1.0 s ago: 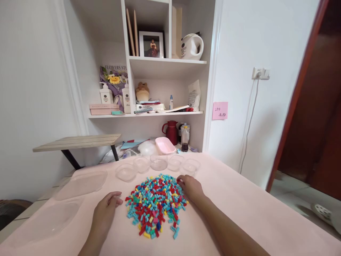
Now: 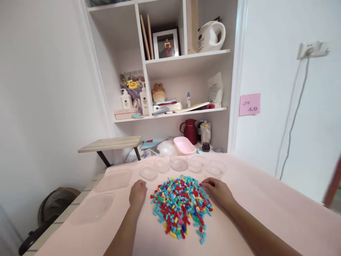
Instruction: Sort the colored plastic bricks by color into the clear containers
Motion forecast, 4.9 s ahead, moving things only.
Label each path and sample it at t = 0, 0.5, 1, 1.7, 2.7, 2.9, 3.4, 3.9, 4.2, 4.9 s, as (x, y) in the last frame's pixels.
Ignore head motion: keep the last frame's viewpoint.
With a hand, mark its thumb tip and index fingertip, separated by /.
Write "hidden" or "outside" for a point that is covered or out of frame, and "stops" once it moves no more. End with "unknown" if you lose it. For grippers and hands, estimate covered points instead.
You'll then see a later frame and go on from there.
small red brick: (201, 184) (207, 179) (202, 164) stops
small red brick: hidden hidden hidden hidden hidden hidden hidden (205, 184) (204, 165) (203, 165)
right hand: (205, 184)/(203, 186) (204, 178)/(202, 181) (205, 150)/(200, 148) (202, 179)/(197, 176) (206, 181)/(199, 180) (206, 183)/(201, 182) (208, 187)/(202, 186) (208, 184)/(204, 182) (206, 165)/(203, 165) (200, 173)/(195, 173)

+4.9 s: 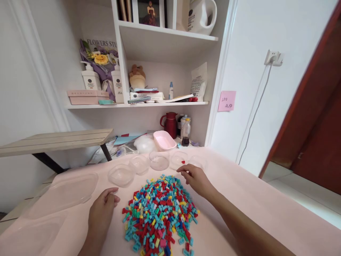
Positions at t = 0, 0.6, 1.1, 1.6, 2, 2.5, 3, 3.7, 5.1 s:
right hand: (184, 173)/(177, 174) (188, 182)/(178, 183) (189, 182)/(183, 179) (189, 184)/(182, 182) (191, 187)/(183, 185) (191, 186)/(185, 186) (196, 179)/(192, 179) (195, 189)/(190, 189) (190, 188)/(186, 188)

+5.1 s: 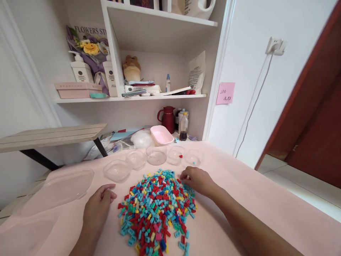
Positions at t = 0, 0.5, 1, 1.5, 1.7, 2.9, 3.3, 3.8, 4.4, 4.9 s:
small turquoise brick: hidden hidden (187, 175) (198, 158) (198, 161) stops
small turquoise brick: hidden hidden hidden hidden hidden hidden (189, 173) (192, 163) stops
right hand: (186, 182)/(182, 182) (185, 182)/(183, 183) (185, 179)/(184, 180) (201, 153)/(199, 151) (202, 152)/(199, 149) (189, 183)/(183, 184) (187, 174)/(184, 175) (200, 155)/(197, 152) (177, 179)/(167, 172) (177, 180)/(167, 178)

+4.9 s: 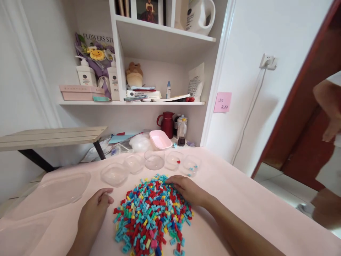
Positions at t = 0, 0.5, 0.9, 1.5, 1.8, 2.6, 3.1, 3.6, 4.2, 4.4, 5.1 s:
right hand: (175, 186)/(165, 184) (177, 182)/(168, 182) (195, 200)/(186, 187) (181, 194)/(175, 189) (182, 185)/(179, 186) (169, 190)/(162, 187) (172, 191)/(167, 190) (168, 192)/(159, 184) (170, 193)/(165, 197) (173, 186)/(168, 189) (179, 187)/(173, 186)

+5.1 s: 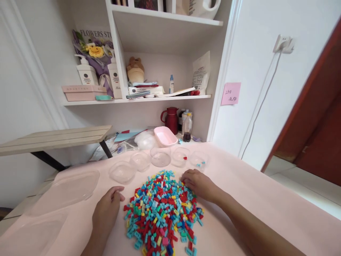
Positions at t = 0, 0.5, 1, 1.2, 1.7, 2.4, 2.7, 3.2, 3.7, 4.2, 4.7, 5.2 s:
small red brick: hidden hidden hidden hidden hidden hidden hidden hidden hidden hidden (183, 186) (187, 168)
right hand: (187, 183)/(180, 183) (174, 170)/(168, 168) (151, 179)/(150, 181) (153, 185)/(150, 188) (171, 169)/(166, 168) (172, 185)/(164, 189) (188, 170)/(182, 175) (189, 184)/(185, 187) (190, 191)/(184, 190) (191, 195)/(184, 188) (187, 188)/(183, 187) (187, 169)/(187, 170)

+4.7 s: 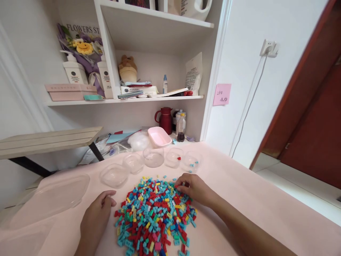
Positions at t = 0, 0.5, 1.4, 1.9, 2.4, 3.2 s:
small red brick: (176, 188) (180, 169) (174, 157) stops
right hand: (180, 189)/(176, 189) (180, 171)/(180, 172) (187, 173)/(183, 174) (184, 184)/(179, 183) (185, 187)/(180, 186) (188, 156)/(186, 151)

